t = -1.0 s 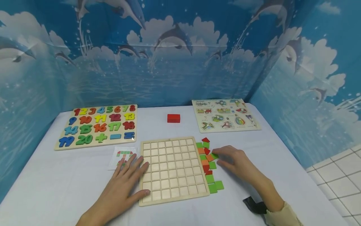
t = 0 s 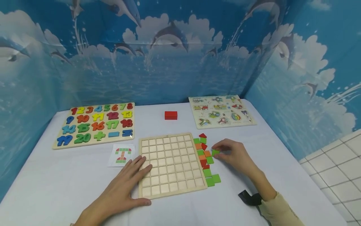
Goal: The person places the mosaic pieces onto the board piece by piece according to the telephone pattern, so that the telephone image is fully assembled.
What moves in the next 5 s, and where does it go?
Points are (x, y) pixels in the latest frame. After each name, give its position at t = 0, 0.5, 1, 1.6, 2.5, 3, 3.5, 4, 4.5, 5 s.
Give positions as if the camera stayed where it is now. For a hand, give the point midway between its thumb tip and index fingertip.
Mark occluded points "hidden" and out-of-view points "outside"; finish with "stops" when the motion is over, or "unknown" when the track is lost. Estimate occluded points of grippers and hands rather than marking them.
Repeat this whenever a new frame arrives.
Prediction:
green square tile: (215, 153) (191, 143) (162, 140) (160, 148) stops
red quarter-circle tile: (202, 136) (202, 136) (202, 136) (202, 136) (202, 136) (203, 136) (203, 136) (207, 130) (187, 143) (183, 145)
right hand: (219, 152) (197, 140) (167, 138) (164, 145) (166, 146) (200, 135) (207, 136) (206, 132) (193, 139) (191, 142)

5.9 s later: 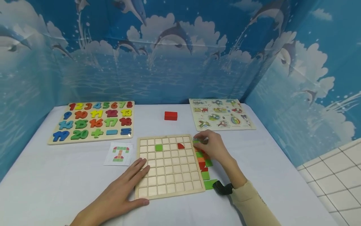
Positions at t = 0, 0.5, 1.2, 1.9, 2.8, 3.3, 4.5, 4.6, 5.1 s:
green square tile: hidden (201, 143) (183, 150) stops
green square tile: (196, 143) (196, 143) hidden hidden (196, 145) (203, 145) (177, 144) (176, 144) (172, 146)
right hand: (199, 142) (202, 143) (190, 148) (187, 152) (198, 142) (207, 143) (183, 142) (181, 142) (178, 146)

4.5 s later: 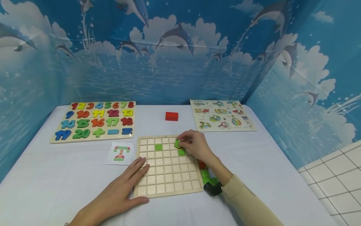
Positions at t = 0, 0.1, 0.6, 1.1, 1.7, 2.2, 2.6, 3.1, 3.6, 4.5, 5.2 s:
orange square tile: hidden hidden hidden hidden (199, 152) (199, 149) (177, 149) (167, 152) stops
red quarter-circle tile: (201, 164) (201, 164) (201, 164) (201, 164) (201, 164) (201, 164) (201, 164) hidden hidden (203, 162) (199, 158)
right hand: (184, 142) (182, 142) (179, 147) (198, 145) (204, 153) (203, 150) (182, 147) (172, 150) (176, 148) (204, 163) (201, 155)

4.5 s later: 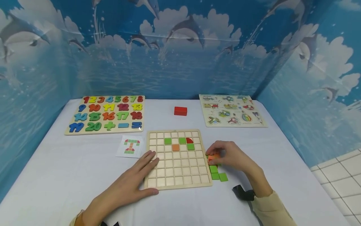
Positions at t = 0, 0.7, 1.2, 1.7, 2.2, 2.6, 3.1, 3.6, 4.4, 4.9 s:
red quarter-circle tile: (212, 158) (208, 154) (179, 140) (162, 138) (161, 138) (160, 138) (159, 139) hidden hidden (162, 139)
right hand: (213, 159) (209, 152) (182, 139) (167, 136) (164, 141) (164, 141) (166, 140) (162, 142) (164, 142) (164, 145)

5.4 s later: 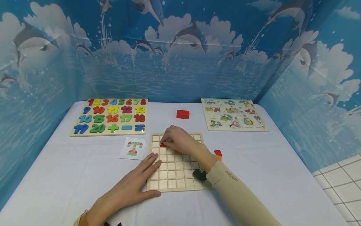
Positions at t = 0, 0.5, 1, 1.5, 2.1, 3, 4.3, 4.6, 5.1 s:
red quarter-circle tile: (218, 153) (218, 153) (218, 153) (218, 153) (219, 151) (198, 160) (187, 166) stops
right hand: (167, 144) (176, 142) (186, 144) (215, 146) (222, 152) (202, 156) (217, 153) (214, 157) (214, 154)

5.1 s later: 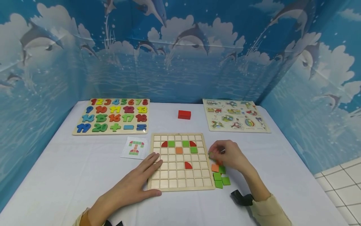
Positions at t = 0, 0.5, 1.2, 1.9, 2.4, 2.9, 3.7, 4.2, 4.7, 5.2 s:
green square tile: (212, 155) (192, 141) (179, 143) stops
orange square tile: (215, 168) (215, 168) (215, 168) (215, 168) (215, 168) (216, 166) (206, 159) (185, 161) (181, 163) (181, 164)
right hand: (215, 154) (196, 139) (183, 140) (203, 144) (216, 164) (217, 166) (206, 161) (190, 162) (187, 164) (189, 167)

